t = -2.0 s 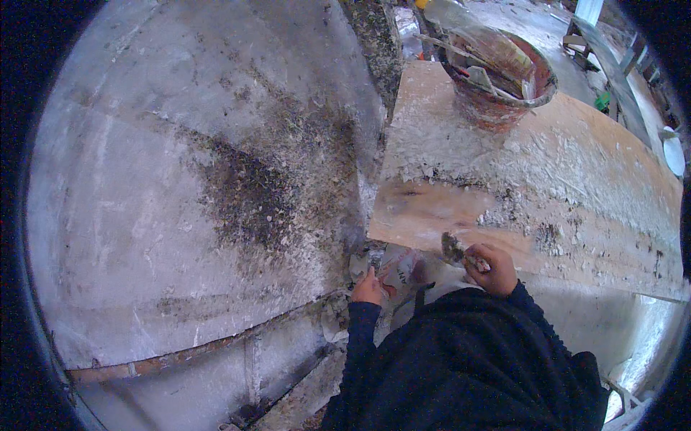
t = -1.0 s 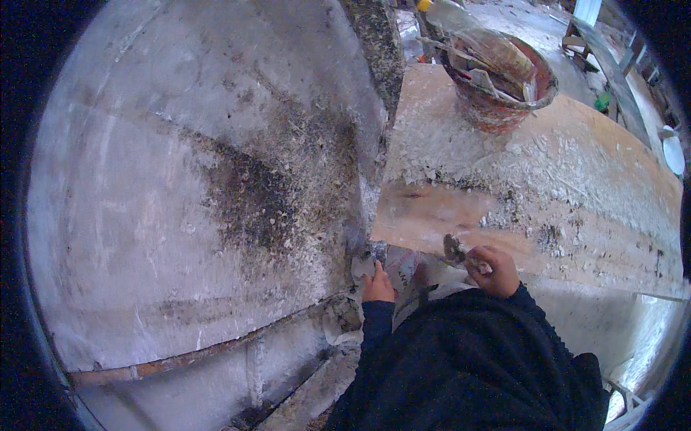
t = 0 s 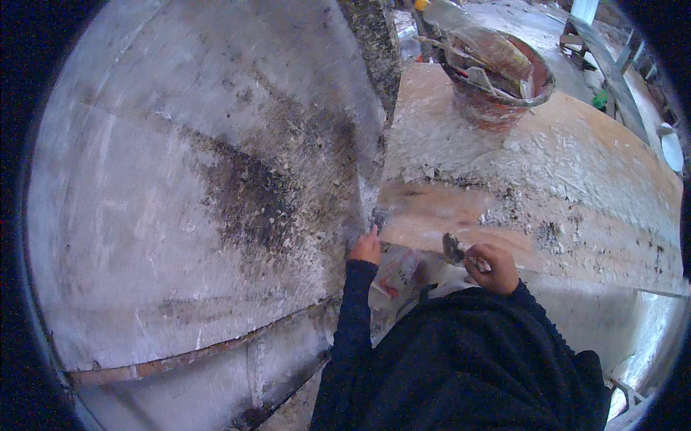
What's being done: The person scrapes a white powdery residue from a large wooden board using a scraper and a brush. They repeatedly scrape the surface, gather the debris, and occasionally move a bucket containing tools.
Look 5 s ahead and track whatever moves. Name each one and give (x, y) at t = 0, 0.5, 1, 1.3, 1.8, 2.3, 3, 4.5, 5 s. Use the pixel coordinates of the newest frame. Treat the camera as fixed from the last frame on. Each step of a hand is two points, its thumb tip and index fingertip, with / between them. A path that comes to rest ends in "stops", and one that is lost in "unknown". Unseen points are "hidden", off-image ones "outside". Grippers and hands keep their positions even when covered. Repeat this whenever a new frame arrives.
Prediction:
metal scraper: (377, 222) (397, 236) (375, 257) (382, 254) (399, 242) (419, 242) (487, 266) (431, 253) (455, 261)
paint brush: (461, 254) (434, 210) (431, 209) (522, 213) (544, 229) (527, 255) (570, 261) (522, 265) (514, 250)
left hand: (378, 241)/(375, 227) (392, 252)/(393, 239) (374, 273)/(368, 256) (381, 274)/(374, 257) (396, 261)/(391, 244) (414, 259)/(410, 243) (474, 275)/(475, 263) (417, 267)/(414, 253) (441, 276)/(440, 259)
right hand: (470, 264)/(472, 257) (443, 217)/(447, 208) (444, 207)/(443, 203) (532, 211)/(533, 213) (552, 222)/(553, 224) (535, 254)/(536, 251) (576, 265)/(578, 264) (529, 268)/(530, 265) (522, 250)/(524, 245)

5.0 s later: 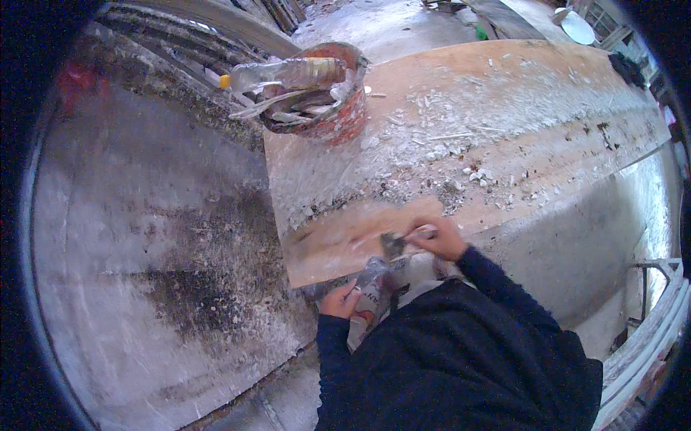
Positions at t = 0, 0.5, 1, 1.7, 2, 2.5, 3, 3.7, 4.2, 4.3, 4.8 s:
metal scraper: (368, 275) (370, 277) (367, 279) (302, 259) (308, 233) (307, 230) (305, 235) (300, 249) (300, 233) (296, 230) (300, 208)
paint brush: (402, 241) (486, 179) (402, 189) (369, 234) (350, 235) (325, 237) (321, 242) (327, 239) (317, 244) (313, 247) (322, 246)
left hand: (360, 294)/(354, 280) (362, 292)/(356, 283) (363, 297)/(356, 287) (301, 272)/(300, 266) (312, 244)/(307, 237) (310, 243)/(306, 233) (307, 250)/(305, 240) (302, 263)/(301, 253) (301, 243)/(300, 234) (297, 239)/(296, 232) (303, 217)/(293, 212)
right hand: (409, 238)/(411, 231) (490, 176)/(494, 174) (409, 181)/(411, 178) (378, 230)/(381, 228) (357, 233)/(360, 231) (331, 239)/(334, 233) (327, 245)/(330, 239) (333, 243)/(335, 237) (322, 249)/(325, 243) (318, 252)/(321, 246) (328, 251)/(331, 245)

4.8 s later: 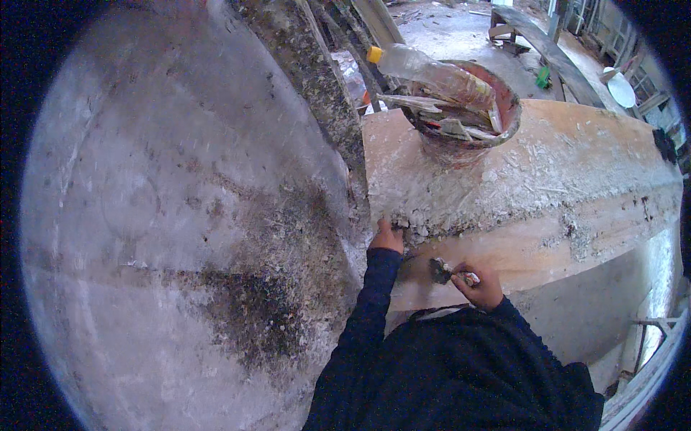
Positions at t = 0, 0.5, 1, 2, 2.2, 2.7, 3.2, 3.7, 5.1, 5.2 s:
metal scraper: (395, 222) (386, 272) (381, 278) (387, 280) (385, 279) (375, 283) (369, 284) (379, 276) (380, 264) (379, 264)
paint brush: (448, 273) (387, 232) (428, 224) (472, 211) (403, 220) (453, 224) (498, 223) (469, 235) (518, 251) (518, 252)
left hand: (398, 232)/(384, 224) (382, 290)/(367, 287) (378, 295)/(365, 293) (382, 299)/(369, 295) (381, 297)/(369, 294) (373, 299)/(361, 298) (365, 298)/(355, 296) (375, 291)/(363, 289) (382, 283)/(379, 268) (383, 281)/(380, 268)
right hand: (455, 278)/(459, 273) (391, 237)/(395, 229) (434, 223)/(439, 217) (475, 207)/(480, 201) (411, 219)/(413, 214) (459, 221)/(464, 218) (500, 219)/(507, 216) (475, 233)/(478, 231) (521, 243)/(526, 246) (520, 245)/(526, 247)

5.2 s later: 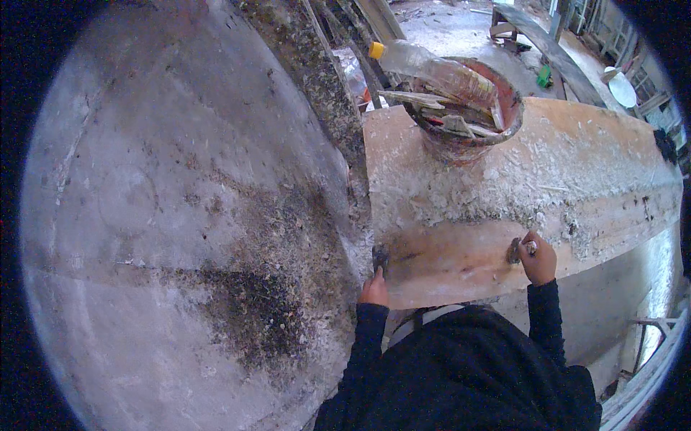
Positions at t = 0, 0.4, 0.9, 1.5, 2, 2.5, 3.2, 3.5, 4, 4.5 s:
metal scraper: (379, 262) (384, 252) (381, 241) (383, 249) (385, 240) (382, 226) (396, 264) (377, 285) (373, 284) (390, 267)
paint brush: (519, 250) (519, 251) (516, 251) (515, 250) (517, 250) (512, 249) (436, 237) (373, 216) (466, 200) (412, 224)
left hand: (383, 279)/(380, 266) (385, 269)/(383, 258) (383, 259)/(380, 249) (387, 263)/(382, 254) (388, 258)/(384, 249) (389, 237)/(381, 228) (393, 277)/(387, 266) (383, 300)/(377, 289) (375, 301)/(371, 289) (389, 284)/(384, 267)
right hand: (521, 243)/(527, 245) (521, 244)/(526, 244) (518, 245)/(524, 247) (514, 245)/(520, 243) (516, 244)/(522, 245) (513, 247)/(518, 247) (442, 237)/(446, 230) (380, 216)/(382, 209) (475, 195)/(476, 195) (430, 225)/(434, 219)

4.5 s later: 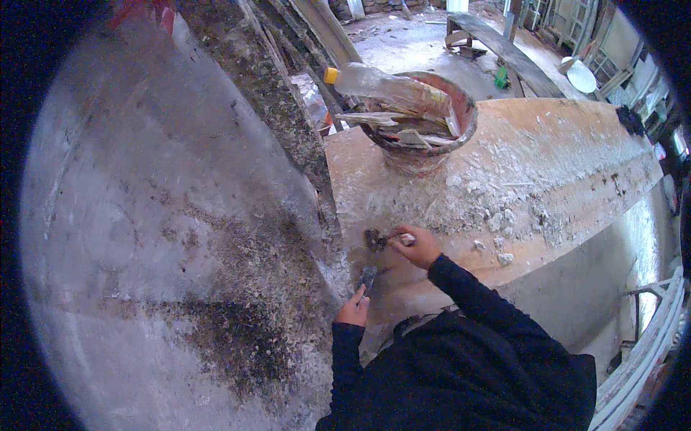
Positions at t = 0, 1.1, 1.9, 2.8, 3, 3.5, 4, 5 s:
metal scraper: (366, 283) (365, 287) (386, 238) (393, 218) (399, 240) (373, 284) (374, 285) (409, 278)
paint brush: (382, 239) (476, 213) (464, 250) (461, 258) (455, 243) (415, 202) (402, 227) (456, 273)
left hand: (367, 299)/(361, 284) (367, 303)/(359, 288) (396, 254)/(391, 242) (397, 229)/(393, 220) (398, 252)/(388, 239) (374, 298)/(361, 286) (372, 303)/(361, 293) (401, 296)/(395, 281)
right hand: (399, 238)/(403, 232) (482, 211)/(484, 210) (477, 256)/(479, 255) (471, 265)/(474, 260) (459, 246)/(461, 243) (422, 199)/(425, 197) (411, 222)/(414, 218) (467, 267)/(469, 261)

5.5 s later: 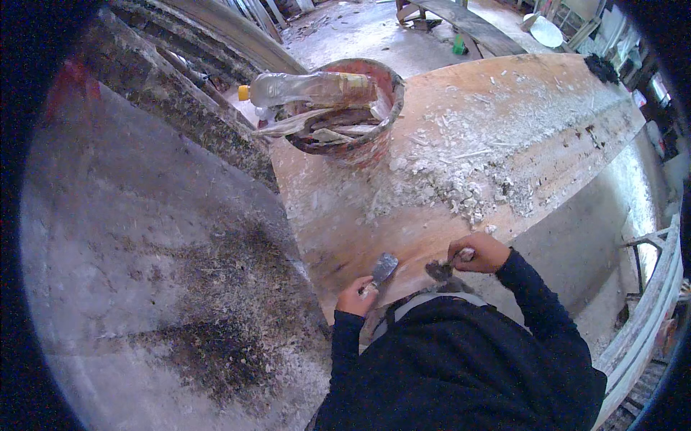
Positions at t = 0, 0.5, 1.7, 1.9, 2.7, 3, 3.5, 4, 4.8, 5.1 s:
metal scraper: (380, 272) (371, 258) (370, 239) (365, 231) (364, 229) (381, 240) (371, 227) (373, 229) (384, 237) (383, 227)
paint brush: (446, 266) (466, 216) (445, 235) (438, 237) (426, 250) (432, 250) (434, 259) (433, 253) (446, 248) (440, 248)
left hand: (376, 292)/(370, 278) (376, 279)/(364, 265) (380, 253)/(366, 246) (373, 248)/(362, 238) (371, 242)/(362, 234) (383, 249)/(377, 243) (376, 238)/(369, 227) (378, 241)/(373, 238) (395, 257)/(383, 235) (390, 247)/(380, 228)
right hand: (459, 260)/(459, 252) (471, 226)/(472, 218) (452, 243)/(455, 238) (449, 245)/(452, 239) (440, 255)/(441, 250) (440, 259)/(442, 252) (443, 267)/(445, 261) (442, 261)/(445, 255) (453, 257)/(456, 250) (449, 258)/(451, 251)

